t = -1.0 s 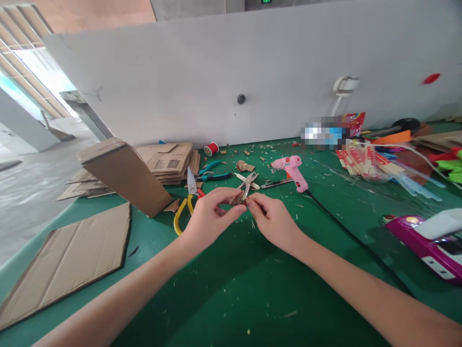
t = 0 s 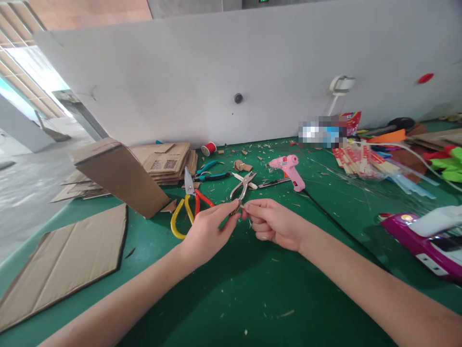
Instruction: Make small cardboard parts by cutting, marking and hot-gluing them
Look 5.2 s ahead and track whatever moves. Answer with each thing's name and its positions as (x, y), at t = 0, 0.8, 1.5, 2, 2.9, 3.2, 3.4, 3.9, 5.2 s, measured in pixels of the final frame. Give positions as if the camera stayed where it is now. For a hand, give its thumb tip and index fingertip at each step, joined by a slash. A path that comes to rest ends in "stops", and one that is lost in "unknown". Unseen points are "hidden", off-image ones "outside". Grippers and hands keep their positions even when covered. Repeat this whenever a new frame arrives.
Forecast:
small brown cardboard piece: (240, 207) (241, 204) (242, 210) (235, 202) (244, 202) (242, 207) (240, 206) (229, 202) hidden
thin wooden stick: (244, 208) hidden hidden (245, 201) (260, 213) (256, 212) (257, 211) hidden (248, 211)
left hand: (236, 215)/(242, 203) (238, 206)/(243, 204) (243, 209)/(250, 201) (230, 199)/(233, 196) (237, 208)/(236, 197) (236, 209)/(237, 199) (239, 210)/(237, 195) (232, 201)/(231, 193) (231, 203)/(232, 202)
right hand: (243, 204)/(248, 216) (251, 207)/(243, 213) (248, 204)/(243, 208) (251, 201)/(249, 206) (249, 208)/(250, 205) (243, 211)/(243, 207) (244, 210)/(246, 209) (244, 218)/(230, 214) (253, 202)/(253, 202)

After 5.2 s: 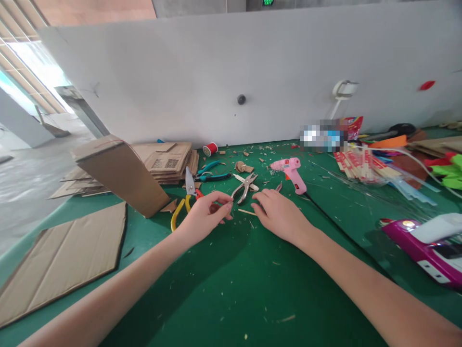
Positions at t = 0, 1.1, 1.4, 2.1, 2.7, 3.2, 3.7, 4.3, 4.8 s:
small brown cardboard piece: hidden (220, 196) (216, 195) (215, 192) (217, 193) (217, 192) (227, 207) (235, 223) (238, 226)
slim silver utility knife: (279, 187) (260, 180) (242, 191) (240, 194) (239, 197) (237, 197) (259, 197) (277, 185) (275, 203)
left hand: (234, 205)/(234, 203) (229, 196)/(222, 196) (227, 194)/(223, 192) (223, 193)/(214, 192) (226, 193)/(217, 193) (226, 194)/(217, 195) (232, 206)/(228, 202) (233, 229)/(234, 223) (233, 231)/(234, 219)
right hand: (255, 204)/(254, 204) (266, 193)/(264, 190) (254, 203)/(242, 192) (257, 205)/(243, 194) (259, 208)/(244, 195) (256, 209)/(244, 196) (264, 202)/(258, 200) (264, 185)/(266, 195) (249, 210)/(259, 215)

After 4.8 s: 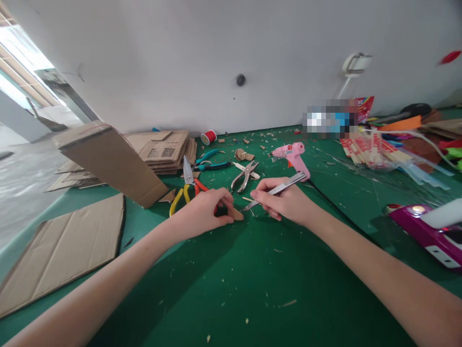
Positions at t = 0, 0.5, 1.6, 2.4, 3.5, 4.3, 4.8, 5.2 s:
slim silver utility knife: (276, 190) (269, 194) (273, 194) (269, 199) (265, 193) (259, 182) (271, 190) (280, 198)
left hand: (232, 219)/(233, 208) (231, 220)/(233, 210) (231, 219)/(239, 219) (231, 220)/(238, 221) (241, 214)/(240, 209) (238, 202)/(237, 212) (234, 204)/(237, 209) (235, 210)/(239, 208)
right hand: (248, 197)/(259, 203) (242, 206)/(254, 206) (244, 201)/(257, 206) (241, 207)/(254, 210) (241, 193)/(252, 203) (243, 192)/(244, 197) (244, 205)/(249, 202) (246, 211)/(250, 215)

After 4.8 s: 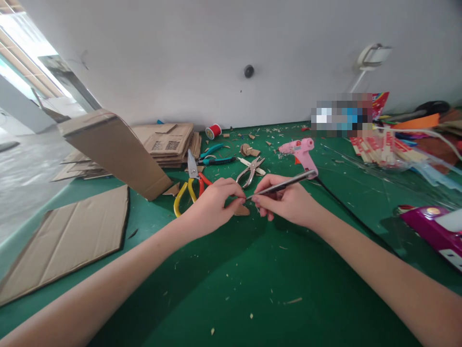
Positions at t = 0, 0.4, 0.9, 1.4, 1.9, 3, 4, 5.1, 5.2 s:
slim silver utility knife: (282, 185) (291, 195) (288, 196) (287, 196) (286, 197) (283, 200) (279, 181) (280, 184) (282, 186)
left hand: (242, 199)/(245, 204) (243, 205)/(246, 203) (239, 214)/(242, 211) (239, 215)/(241, 211) (240, 215)/(242, 212) (240, 214)/(236, 216) stops
right hand: (252, 200)/(257, 197) (254, 207)/(258, 211) (254, 209)/(255, 211) (254, 209)/(256, 211) (254, 210)/(257, 213) (257, 214)/(258, 217) (254, 208)/(258, 209) (253, 204)/(255, 205) (253, 205)/(253, 202)

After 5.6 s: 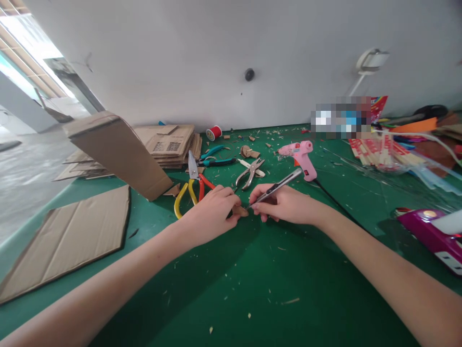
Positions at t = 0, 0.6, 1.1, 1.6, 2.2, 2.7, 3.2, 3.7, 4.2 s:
small brown cardboard piece: (243, 212) (243, 214) (243, 210) (242, 209) (242, 210) (242, 209) (241, 210) (238, 198) (237, 191)
slim silver utility knife: (277, 185) (268, 180) (270, 178) (272, 178) (269, 179) (270, 179) (268, 180) (291, 190) (275, 190)
left hand: (237, 214)/(239, 213) (237, 216)/(241, 213) (241, 217)/(237, 209) (245, 218)/(233, 214) (244, 217)/(234, 215) (244, 217)/(234, 215) (244, 216)/(235, 215) (236, 205)/(232, 200) (227, 191)/(227, 197)
right hand: (254, 207)/(253, 207) (248, 202)/(252, 208) (249, 201)/(256, 206) (249, 195)/(255, 203) (248, 196)/(253, 203) (248, 196)/(253, 204) (248, 198)/(252, 205) (263, 181)/(263, 182) (282, 181)/(263, 167)

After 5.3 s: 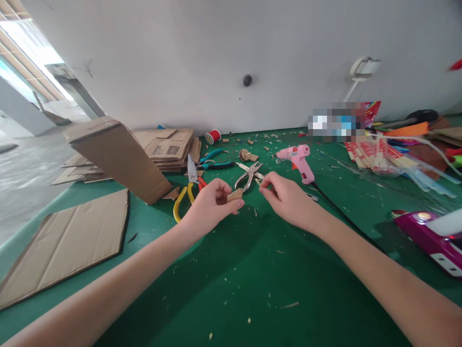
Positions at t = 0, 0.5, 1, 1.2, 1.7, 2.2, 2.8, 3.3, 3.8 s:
small brown cardboard piece: (235, 196) (243, 193) (236, 189) (232, 185) (231, 187) (233, 190) (232, 192) (236, 190) (235, 187)
thin wooden stick: (260, 183) (264, 181) (257, 187) (253, 189) (269, 191) (254, 196) (245, 194) (252, 206) (246, 205)
left hand: (244, 202)/(229, 196) (244, 194)/(245, 191) (234, 188)/(236, 183) (234, 187)/(240, 181) (237, 187)/(237, 185) (244, 194)/(241, 191) (242, 194)/(239, 193) (233, 186)/(241, 183) (238, 193)/(236, 183)
right hand: (264, 189)/(264, 192) (264, 177)/(273, 177) (256, 185)/(260, 185) (251, 191)/(245, 191) (257, 192)/(257, 196) (255, 199)/(244, 195) (257, 201)/(244, 195) (266, 186)/(262, 179) (250, 206)/(251, 207)

